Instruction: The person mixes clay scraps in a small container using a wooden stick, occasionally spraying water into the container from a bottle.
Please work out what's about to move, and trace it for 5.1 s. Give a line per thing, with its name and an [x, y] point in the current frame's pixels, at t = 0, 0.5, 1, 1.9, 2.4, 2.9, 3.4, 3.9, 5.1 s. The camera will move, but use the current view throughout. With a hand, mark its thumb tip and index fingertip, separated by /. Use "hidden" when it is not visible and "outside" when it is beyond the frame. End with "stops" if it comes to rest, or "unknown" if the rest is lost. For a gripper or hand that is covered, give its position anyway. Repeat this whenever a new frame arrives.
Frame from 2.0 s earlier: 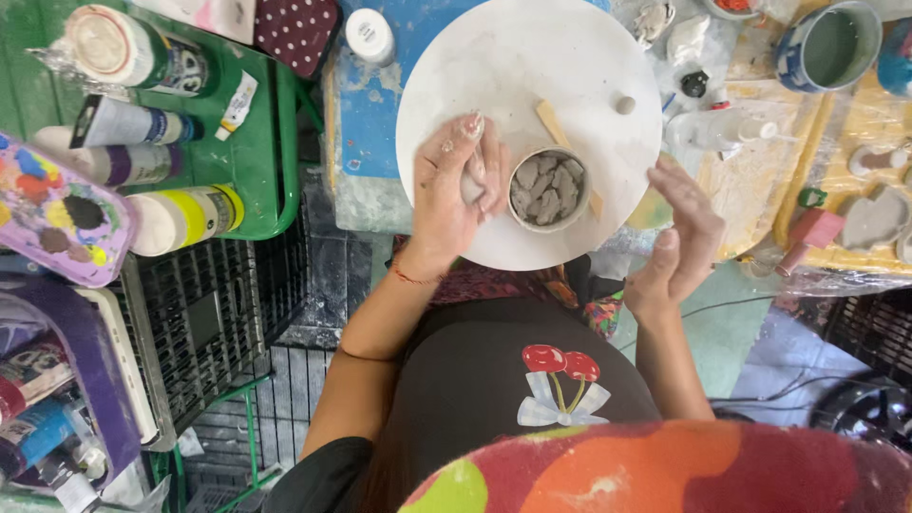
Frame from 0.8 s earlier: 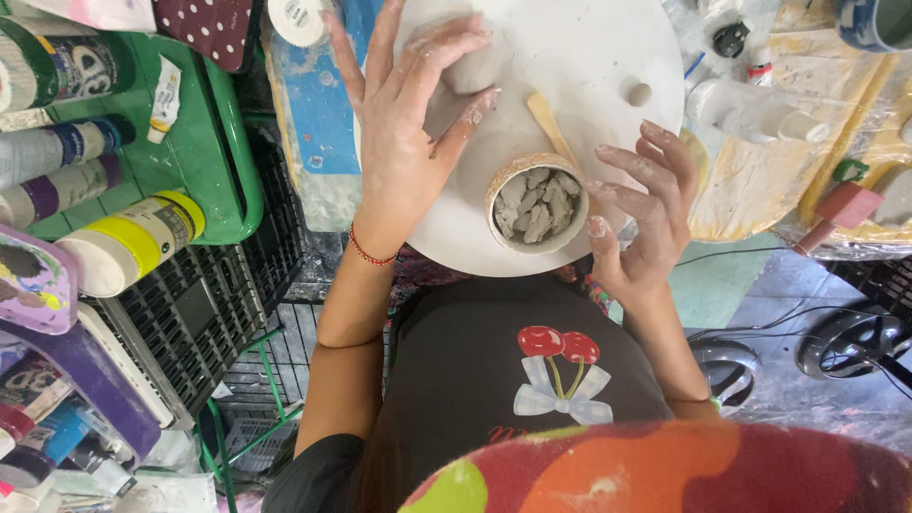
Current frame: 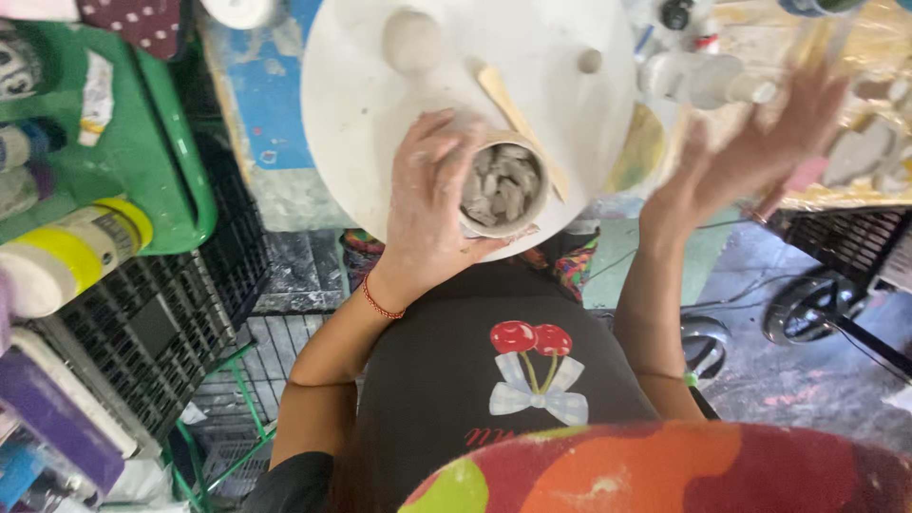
small cup of clay scraps: [500, 185] [506, 185] [497, 185] [495, 185] [497, 181] [495, 184] [489, 187] [484, 187] [480, 201]
clear spray bottle: [704, 81] [714, 190] [562, 253] [536, 261] [554, 249] [578, 241] [562, 250] [555, 255] [553, 246]
left hand: [526, 230]/[478, 131] [505, 232]/[469, 130] [516, 223]/[441, 125] [520, 226]/[440, 123] [517, 224]/[466, 125] [509, 234]/[435, 137] [508, 234]/[437, 136] [512, 236]/[424, 144] [510, 246]/[459, 152]
right hand: [694, 126]/[824, 102] [708, 191]/[789, 115] [538, 245]/[548, 218] [519, 260]/[512, 226] [531, 239]/[540, 207] [551, 231]/[575, 203] [537, 240]/[553, 208] [533, 246]/[548, 217] [531, 232]/[546, 208]

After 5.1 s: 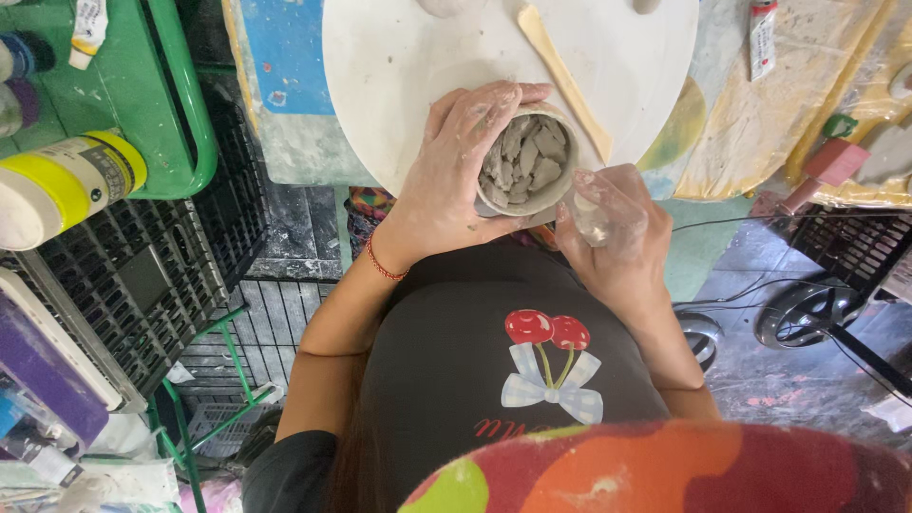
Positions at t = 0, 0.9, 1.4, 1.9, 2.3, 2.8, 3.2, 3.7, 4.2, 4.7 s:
small cup of clay scraps: [524, 160] [525, 157] [527, 155] [528, 153] [526, 152] [527, 145] [527, 142] [534, 144] stops
clear spray bottle: [598, 215] [597, 212] [581, 230] [581, 225] [581, 234] [576, 234] [578, 232] [578, 236] [602, 224] [604, 223]
left hand: [537, 217]/[511, 99] [543, 212]/[497, 82] [536, 211]/[491, 81] [544, 216]/[482, 71] [546, 217]/[469, 68] [540, 212]/[470, 61] [540, 210]/[474, 70] [550, 210]/[496, 79] [537, 212]/[499, 70] [542, 214]/[502, 78]
right hand: [562, 203]/[590, 175] [563, 200]/[571, 166] [550, 225]/[544, 188] [548, 214]/[551, 182] [553, 229]/[552, 193] [546, 226]/[544, 193] [548, 225]/[549, 194] [553, 228]/[553, 198] [571, 222]/[566, 187] [574, 214]/[577, 189]

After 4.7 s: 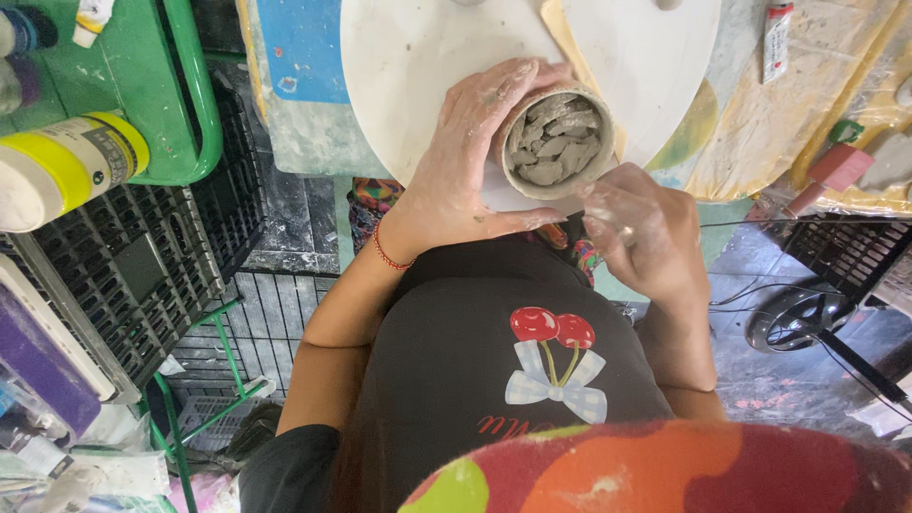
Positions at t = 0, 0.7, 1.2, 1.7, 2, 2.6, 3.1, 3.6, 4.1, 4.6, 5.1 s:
clear spray bottle: [617, 222] [621, 205] [627, 201] [655, 204] [635, 225] [661, 222] [667, 213] [821, 55] [800, 34] stops
wooden stick: [584, 73] [584, 73] [584, 73] [584, 73] [584, 73] [584, 73] [584, 73] [584, 73] [584, 73] [680, 106] [630, 202]
left hand: [555, 212]/[528, 70] [554, 205]/[514, 61] [553, 204]/[516, 55] [550, 202]/[514, 61] [554, 205]/[517, 58] [554, 206]/[518, 61] [547, 205]/[530, 71] [557, 200]/[521, 60] [566, 203]/[517, 58] [565, 204]/[543, 72] [570, 202]/[525, 71]
right hand: [586, 213]/[591, 187] [581, 192]/[592, 164] [590, 182]/[606, 154] [612, 190]/[640, 164] [600, 217]/[609, 186] [617, 209]/[637, 184] [622, 203]/[649, 178] [741, 98]/[860, 89] [674, 107]/[745, 100] [701, 153]/[730, 144] [650, 224]/[666, 213]

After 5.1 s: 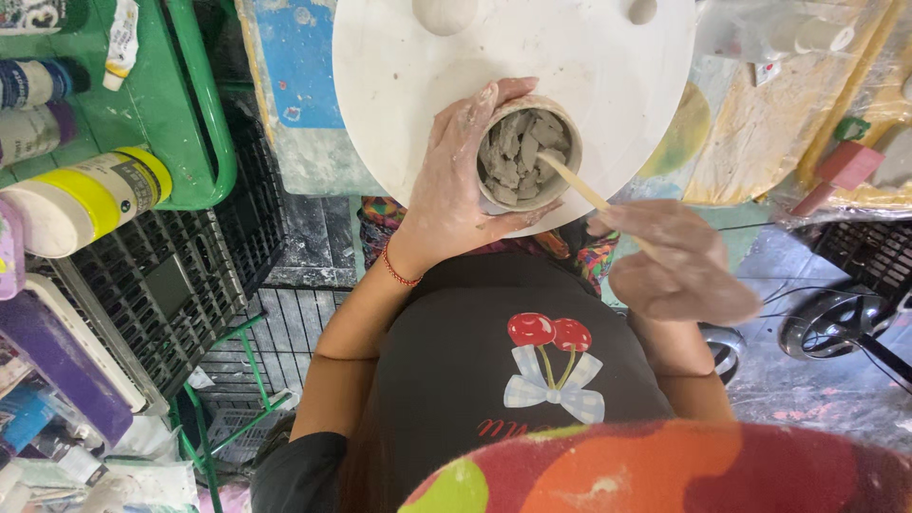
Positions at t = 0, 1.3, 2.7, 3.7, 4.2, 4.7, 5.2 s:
wooden stick: [606, 208] [584, 190] [540, 204] [514, 186] [515, 182] [587, 190] [550, 171]
left hand: [552, 211]/[489, 91] [543, 218]/[504, 84] [542, 215]/[512, 98] stops
right hand: [629, 228]/[639, 218] [653, 279]/[639, 254] [563, 257]/[604, 270] [549, 234]/[540, 240] [547, 233]/[541, 233] [613, 292]/[647, 279] [575, 239]/[579, 237]

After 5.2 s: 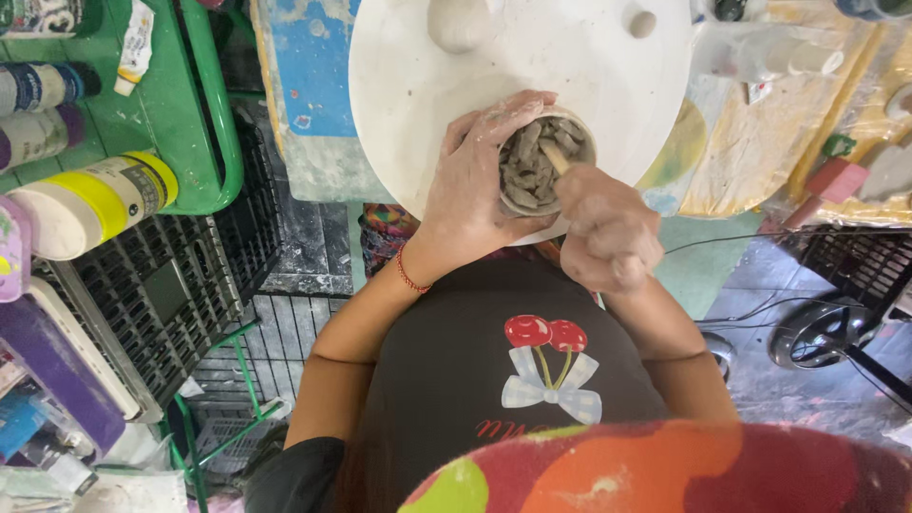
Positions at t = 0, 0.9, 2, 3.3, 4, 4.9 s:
right hand: [598, 245]/[598, 244] [613, 264]/[603, 253] [552, 245]/[574, 255] [658, 238]/[618, 239] [618, 230]/[592, 231] [650, 229]/[632, 237]

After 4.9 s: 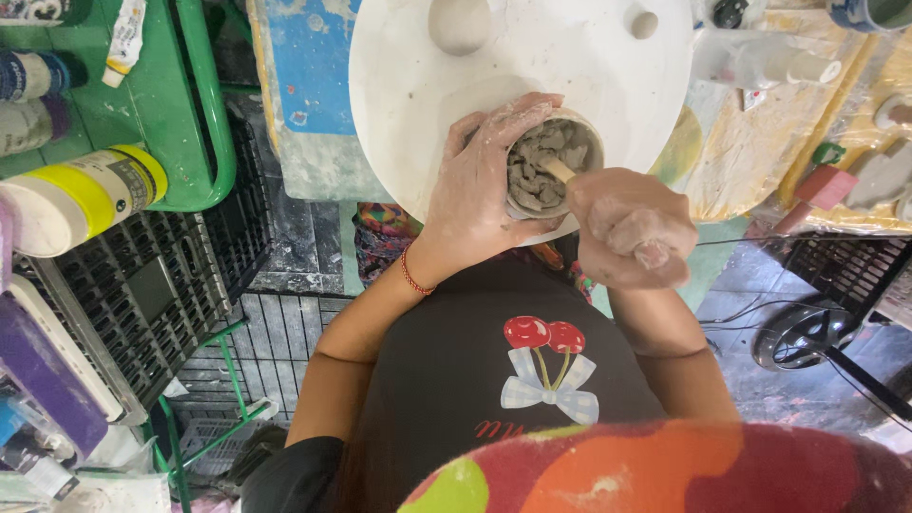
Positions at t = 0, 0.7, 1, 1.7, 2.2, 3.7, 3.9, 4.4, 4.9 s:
wooden stick: [584, 187] [586, 179] [633, 211] [609, 196] [601, 185] [565, 196] [600, 223] [562, 237] [565, 242]
right hand: [652, 232]/[632, 240] [642, 234]/[628, 235] [740, 305]/[692, 298] [690, 260]/[661, 264] [669, 243]/[632, 238] [559, 243]/[592, 250] [629, 314]/[647, 303] [564, 318]/[598, 310] [567, 340]/[589, 325]

